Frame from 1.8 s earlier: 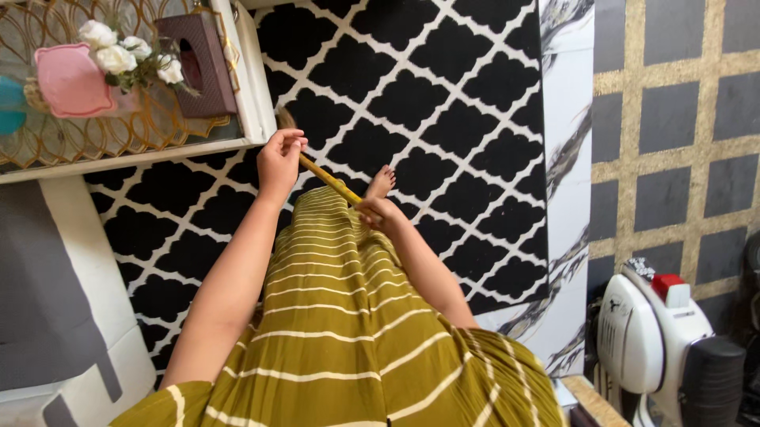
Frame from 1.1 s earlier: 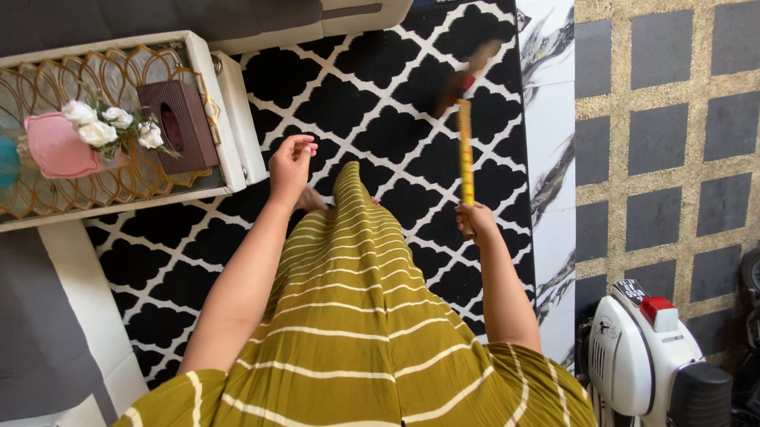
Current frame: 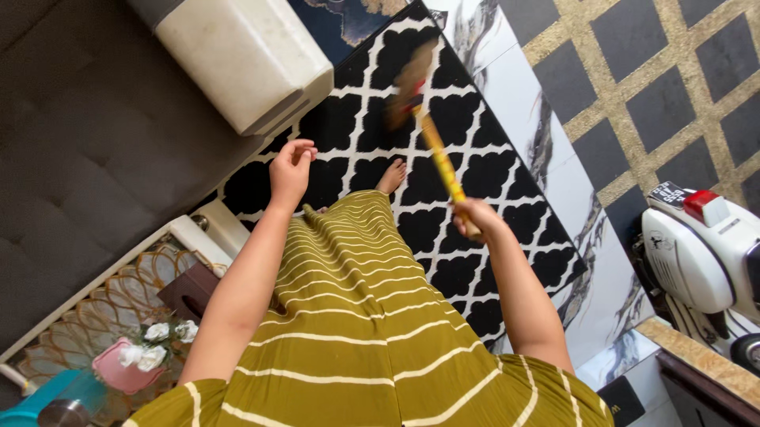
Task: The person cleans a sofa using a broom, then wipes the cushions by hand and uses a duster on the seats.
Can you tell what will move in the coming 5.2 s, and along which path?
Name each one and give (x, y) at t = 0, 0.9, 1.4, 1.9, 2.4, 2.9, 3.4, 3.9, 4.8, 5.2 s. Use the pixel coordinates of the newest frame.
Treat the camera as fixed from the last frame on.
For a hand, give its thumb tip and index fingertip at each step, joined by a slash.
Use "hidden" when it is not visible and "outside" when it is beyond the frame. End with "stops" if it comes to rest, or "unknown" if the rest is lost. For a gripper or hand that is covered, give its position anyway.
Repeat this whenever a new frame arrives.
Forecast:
yellow-handled broom: (433, 142) (512, 35) (495, 125) (481, 54) outside (494, 41) outside (558, 19) (532, 99) (572, 54)
left hand: (307, 149)/(311, 143) (358, 87)/(360, 79) (438, 50)/(443, 46) outside outside outside outside outside outside outside
right hand: (455, 205)/(449, 204) (515, 111)/(513, 112) (507, 170)/(505, 174) (511, 131)/(498, 137) (517, 37)/(514, 46) (499, 85)/(493, 92) (514, 68)/(508, 73) (522, 53)/(516, 59) (489, 81)/(486, 86) (493, 44)/(491, 57)

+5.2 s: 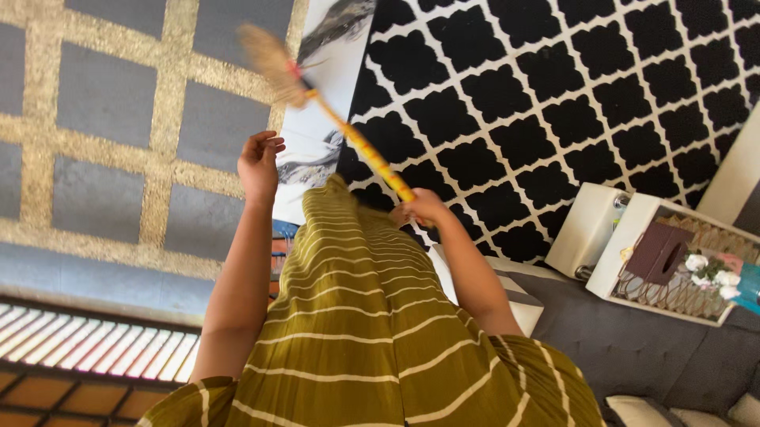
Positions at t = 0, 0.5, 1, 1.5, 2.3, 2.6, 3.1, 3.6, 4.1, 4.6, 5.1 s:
yellow-handled broom: (342, 126) (428, 119) (446, 43) (456, 19) (519, 36) (356, 39) (523, 34) (305, 21) (398, 36) (316, 14) (369, 64)
left hand: (270, 144)/(273, 136) (272, 147)/(276, 139) (337, 87)/(341, 79) (371, 58)/(373, 51) (374, 52)/(376, 44) (372, 55)/(373, 47) (334, 56)/(336, 49) (255, 70)/(258, 60) (240, 86)/(244, 78) (252, 67)/(256, 60) (231, 72)/(235, 62)
right hand: (406, 208)/(405, 197) (411, 170)/(412, 170) (454, 142)/(455, 140) (454, 93)/(455, 94) (496, 90)/(494, 94) (433, 100)/(431, 98) (491, 92)/(491, 94) (390, 114)/(391, 105) (395, 106)/(403, 105) (390, 111)/(393, 101) (390, 124)/(392, 123)

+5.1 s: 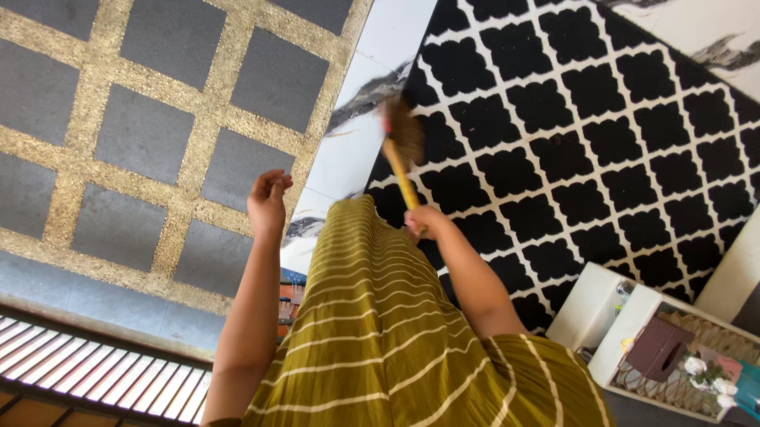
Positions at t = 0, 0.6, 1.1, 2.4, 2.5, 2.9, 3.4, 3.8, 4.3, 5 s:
yellow-handled broom: (397, 166) (531, 101) (486, 74) outside outside (752, 68) outside outside outside outside
left hand: (278, 183)/(282, 174) (363, 116)/(368, 110) (431, 50)/(435, 44) outside outside outside outside outside outside outside
right hand: (409, 221)/(412, 219) (510, 185)/(513, 186) (484, 130)/(489, 130) (547, 53)/(553, 55) (587, 62)/(591, 65) (698, 85)/(697, 86) (655, 15)/(660, 18) outside outside outside

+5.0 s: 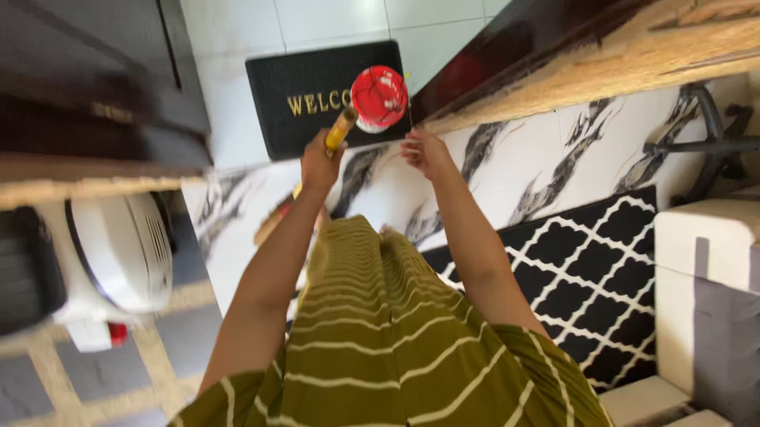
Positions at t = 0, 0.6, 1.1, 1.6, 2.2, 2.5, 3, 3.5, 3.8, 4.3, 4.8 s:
yellow-handled broom: (306, 178) (317, 64) (319, 46) (323, 34) (345, 7) outside outside outside outside (292, 122) (377, 88)
small paint bucket with red lid: (379, 98) (379, 98) (379, 93) (429, 50) (460, 44) stops
left hand: (346, 144)/(334, 137) (335, 49)/(330, 48) (331, 24)/(326, 23) (334, 17)/(328, 13) outside outside (383, 16)/outside (258, 7)/outside (234, 37)/(221, 20) (204, 130)/(186, 116) (223, 280)/(207, 269)
right hand: (414, 135)/(407, 142) (390, 123)/(391, 127) (391, 119)/(393, 117) (425, 80)/(431, 77) (364, 65)/(355, 79) (375, 26)/(362, 33) (427, 12)/(429, 15) outside (329, 6)/(336, 13) (359, 136)/(351, 120) (399, 133)/(408, 133)

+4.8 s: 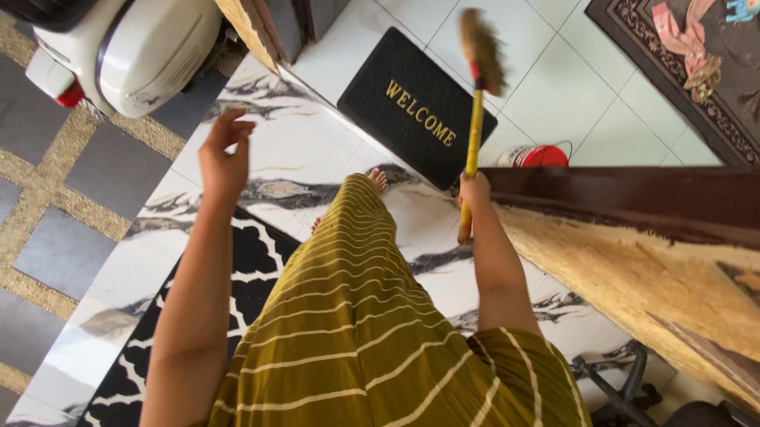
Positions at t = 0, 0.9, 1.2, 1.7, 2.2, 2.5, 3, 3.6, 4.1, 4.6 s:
yellow-handled broom: (475, 128) (433, 223) (391, 255) (523, 363) (380, 280) (404, 299) (479, 396) (503, 397) (526, 396) (560, 401)
left hand: (246, 130)/(245, 108) (345, 232)/(349, 215) (382, 264)/(387, 248) (425, 280)/(435, 270) (382, 305)/(393, 293) (414, 318)/(427, 311) (465, 369)/(477, 367) (527, 419)/(539, 417) (549, 386)/(560, 384) (614, 383)/(623, 384)
right hand: (457, 173)/(462, 180) (428, 263)/(429, 263) (416, 314)/(413, 302) (509, 408)/(511, 405) (385, 330)/(386, 323) (395, 378)/(399, 361) (432, 412)/(432, 414) outside (494, 422)/(491, 420) outside

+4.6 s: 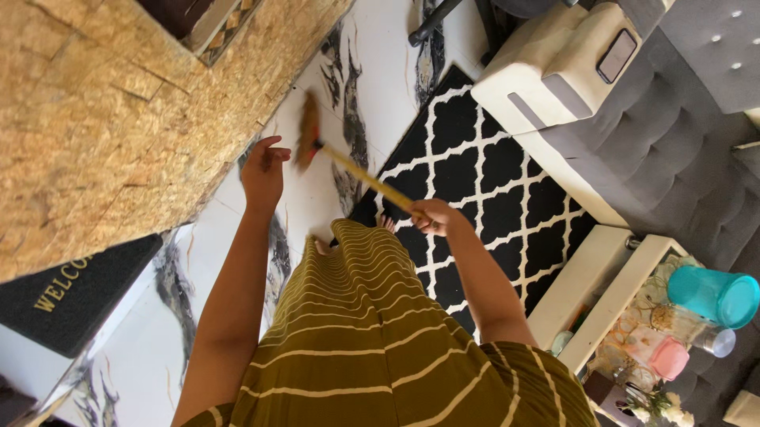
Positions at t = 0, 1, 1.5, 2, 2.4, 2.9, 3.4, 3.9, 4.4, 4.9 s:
yellow-handled broom: (356, 172) (438, 21) (412, 48) (388, 71) (465, 68) (407, 72) (369, 110) (345, 137) (320, 254) (262, 229)
left hand: (277, 154)/(279, 140) (380, 46)/(382, 35) (348, 73)/(350, 62) (360, 76)/(363, 67) (392, 87)/(396, 77) (374, 90)/(371, 79) (327, 163)/(321, 153) (291, 244)/(284, 235) (254, 328)/(243, 320) (221, 316)/(208, 308)
right hand: (408, 207)/(407, 211) (434, 91)/(438, 94) (421, 103)/(426, 113) (414, 126)/(415, 138) (459, 116)/(459, 129) (462, 119)/(461, 136) (407, 154)/(409, 150) (425, 178)/(421, 171) (356, 264)/(362, 260) (325, 225)/(328, 223)

